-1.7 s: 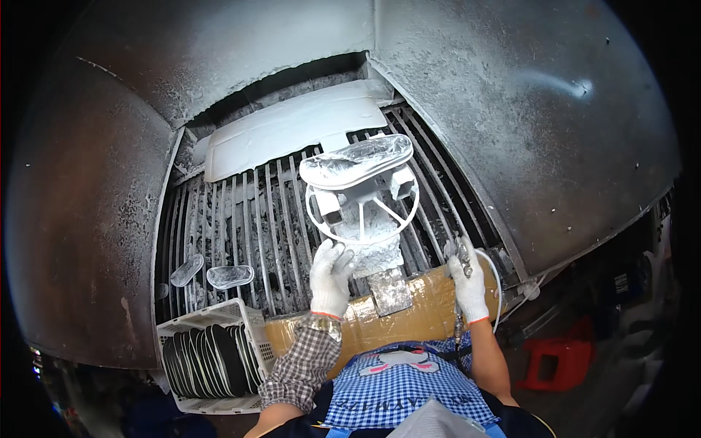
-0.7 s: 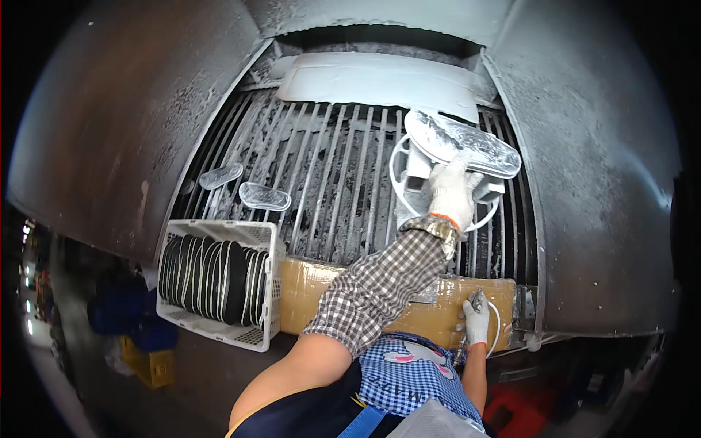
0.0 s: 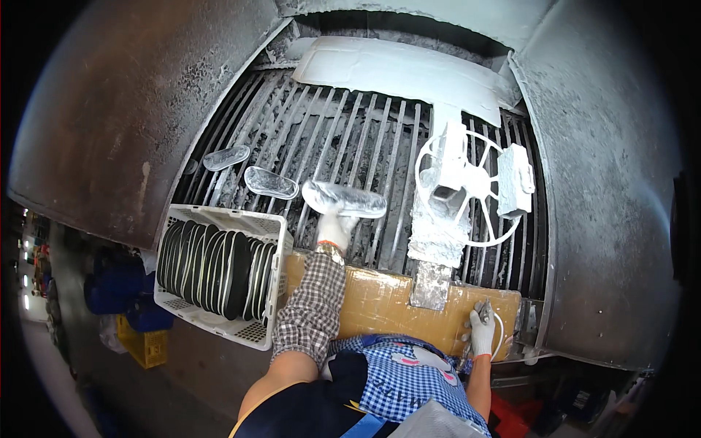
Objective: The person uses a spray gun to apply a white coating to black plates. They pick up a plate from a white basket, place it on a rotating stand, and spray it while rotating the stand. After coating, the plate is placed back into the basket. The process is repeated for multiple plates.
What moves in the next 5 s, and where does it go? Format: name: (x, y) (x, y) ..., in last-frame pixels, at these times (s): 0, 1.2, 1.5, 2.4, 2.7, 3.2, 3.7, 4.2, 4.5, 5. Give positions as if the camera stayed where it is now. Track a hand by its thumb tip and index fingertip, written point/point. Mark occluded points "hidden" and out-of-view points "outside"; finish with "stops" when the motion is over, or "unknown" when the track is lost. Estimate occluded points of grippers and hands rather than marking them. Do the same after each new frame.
white-edged sole-shaped plate: (344, 199) (308, 193) stops
film-covered black sole-shaped plate: hidden hidden hidden hidden (224, 266) (223, 269) (226, 263) (237, 265) stops
left hand: (340, 205)/(339, 195) (315, 249)/(308, 234) (243, 280)/(208, 268) (248, 282)/(214, 259) (244, 282)/(210, 250) (252, 283)/(230, 248) (257, 279)/(231, 248) (268, 271)/(246, 250) (247, 262)/(242, 240) (250, 265)/(252, 256)

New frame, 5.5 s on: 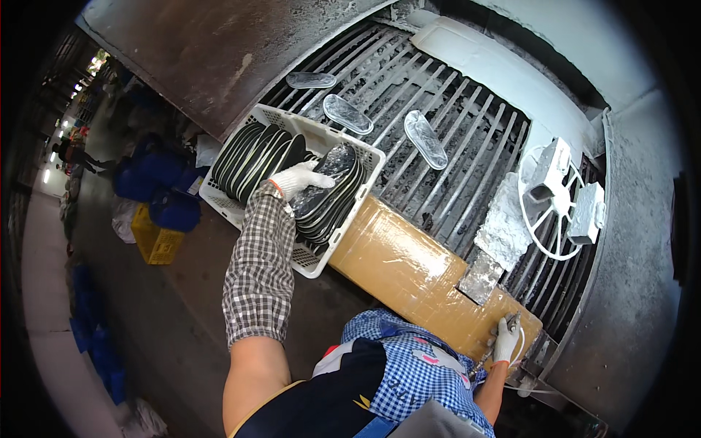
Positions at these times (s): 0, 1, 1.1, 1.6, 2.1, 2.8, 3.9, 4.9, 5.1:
film-covered sole-shaped plate: (288, 159) (288, 159) (288, 159) (288, 159) (288, 159) (288, 159) (274, 165) (282, 174) (292, 169)
film-covered black sole-shaped plate: (324, 181) (319, 183) (323, 182) (327, 185) (329, 189) (337, 187) stops
left hand: (335, 182)/(337, 168) (333, 178)/(332, 156) (336, 179)/(346, 167) (337, 180)/(352, 163) (340, 171)/(348, 162) (344, 184)/(345, 171) (275, 204)/(255, 192) (266, 191)/(249, 192) (276, 194)/(256, 190)

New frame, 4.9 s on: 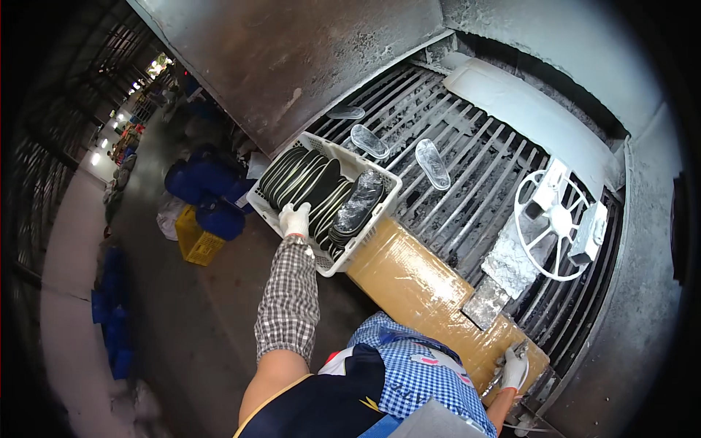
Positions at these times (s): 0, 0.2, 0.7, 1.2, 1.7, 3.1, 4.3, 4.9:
film-covered sole-shaped plate: (318, 187) (325, 184) (336, 191) (331, 194) (362, 171) (587, 198) (589, 205) (594, 212)
left hand: (306, 204)/(291, 204) (314, 207)/(297, 202) (332, 206)/(317, 210) (315, 204)/(306, 204) (321, 193)/(311, 174) (563, 167)/(564, 156) (581, 229)/(580, 199) (566, 204)/(589, 203)

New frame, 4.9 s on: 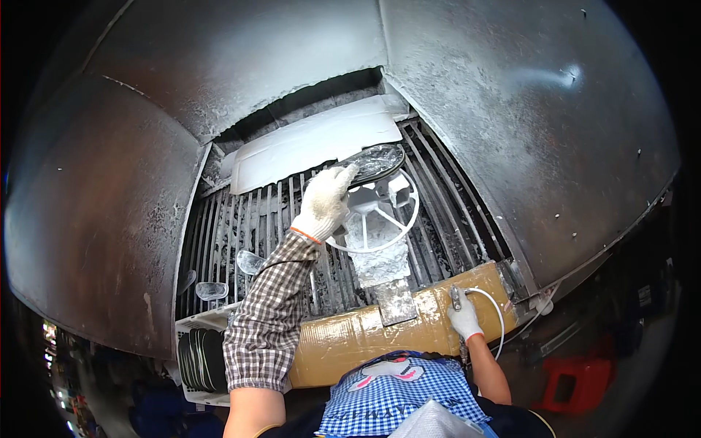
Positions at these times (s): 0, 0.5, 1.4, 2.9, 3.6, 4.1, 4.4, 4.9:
metal spray gun: (456, 298) (457, 298) (415, 241) (432, 203) (462, 189) (475, 197) (476, 206) (470, 217)
left hand: (343, 191)/(355, 168) (313, 205)/(311, 176) (364, 253)/(369, 238) (359, 256)/(362, 240) (338, 256)/(342, 242) (312, 249)/(315, 239) (345, 254)/(353, 246) (329, 254)/(341, 245)
right hand: (452, 308)/(455, 288) (452, 307)/(458, 284) (408, 261)/(398, 219) (427, 208)/(428, 184) (458, 192)/(459, 169) (472, 204)/(475, 179) (474, 215)/(474, 189) (471, 220)/(469, 193)

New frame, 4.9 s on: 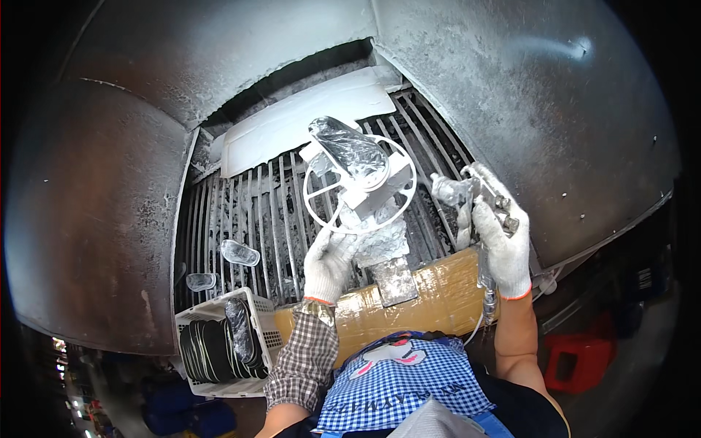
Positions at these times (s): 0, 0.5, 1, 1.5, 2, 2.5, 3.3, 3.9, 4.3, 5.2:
metal spray gun: (474, 197) (449, 200) (437, 184) (437, 171) (464, 164) (424, 198) (466, 196) (472, 209) (474, 209) (425, 188)
left hand: (323, 237)/(335, 225) (298, 228)/(305, 221) (283, 213)/(290, 206) (279, 194)/(285, 190) (285, 205)/(287, 202) (348, 237)/(357, 230) (326, 234)/(337, 225) (323, 233)/(332, 226) (338, 235)/(350, 223) (285, 223)/(299, 217)
right hand: (476, 201)/(472, 170) (448, 207)/(443, 176) (436, 192)/(432, 165) (436, 176)/(433, 153) (461, 171)/(464, 147) (418, 211)/(420, 176) (462, 209)/(464, 175) (473, 219)/(472, 185) (473, 220)/(474, 186) (421, 197)/(422, 166)

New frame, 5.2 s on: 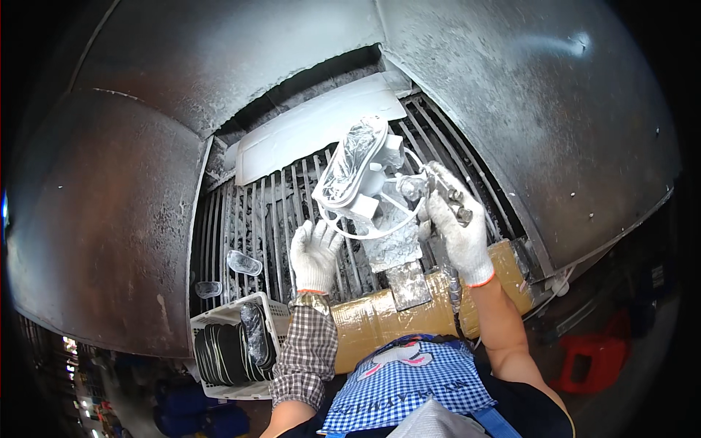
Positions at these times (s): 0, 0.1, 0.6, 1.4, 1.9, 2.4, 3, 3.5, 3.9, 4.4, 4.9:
metal spray gun: (433, 192) (446, 183) (421, 202) (471, 252) (477, 279) (461, 283) (458, 280) (451, 278) (443, 280) (447, 283) (446, 286)
film-covered sole-shaped plate: (353, 162) (353, 162) (353, 162) (353, 162) (354, 157) (262, 215) (313, 269) (289, 258) stops
film-covered black sole-shaped plate: (254, 334) (254, 334) (254, 334) (254, 334) (254, 334) (254, 334) (254, 334) (254, 334) (255, 330) (251, 333) (237, 333)
left hand: (298, 229)/(312, 223) (292, 224)/(307, 216) (306, 227)/(321, 225) (358, 224)/(354, 215) (376, 164)/(364, 156) (256, 216)/(256, 207) (311, 268)/(313, 260) (323, 287)/(315, 282) (275, 339)/(240, 338) (264, 353)/(236, 354) (231, 360)/(226, 357)
right hand: (429, 201)/(429, 171) (438, 192)/(443, 161) (409, 220)/(414, 180) (465, 260)/(471, 234) (468, 285)/(472, 262) (455, 286)/(456, 268) (451, 284)/(454, 264) (444, 283)/(448, 262) (438, 286)/(440, 264) (441, 289)/(441, 269) (439, 294)/(444, 272)

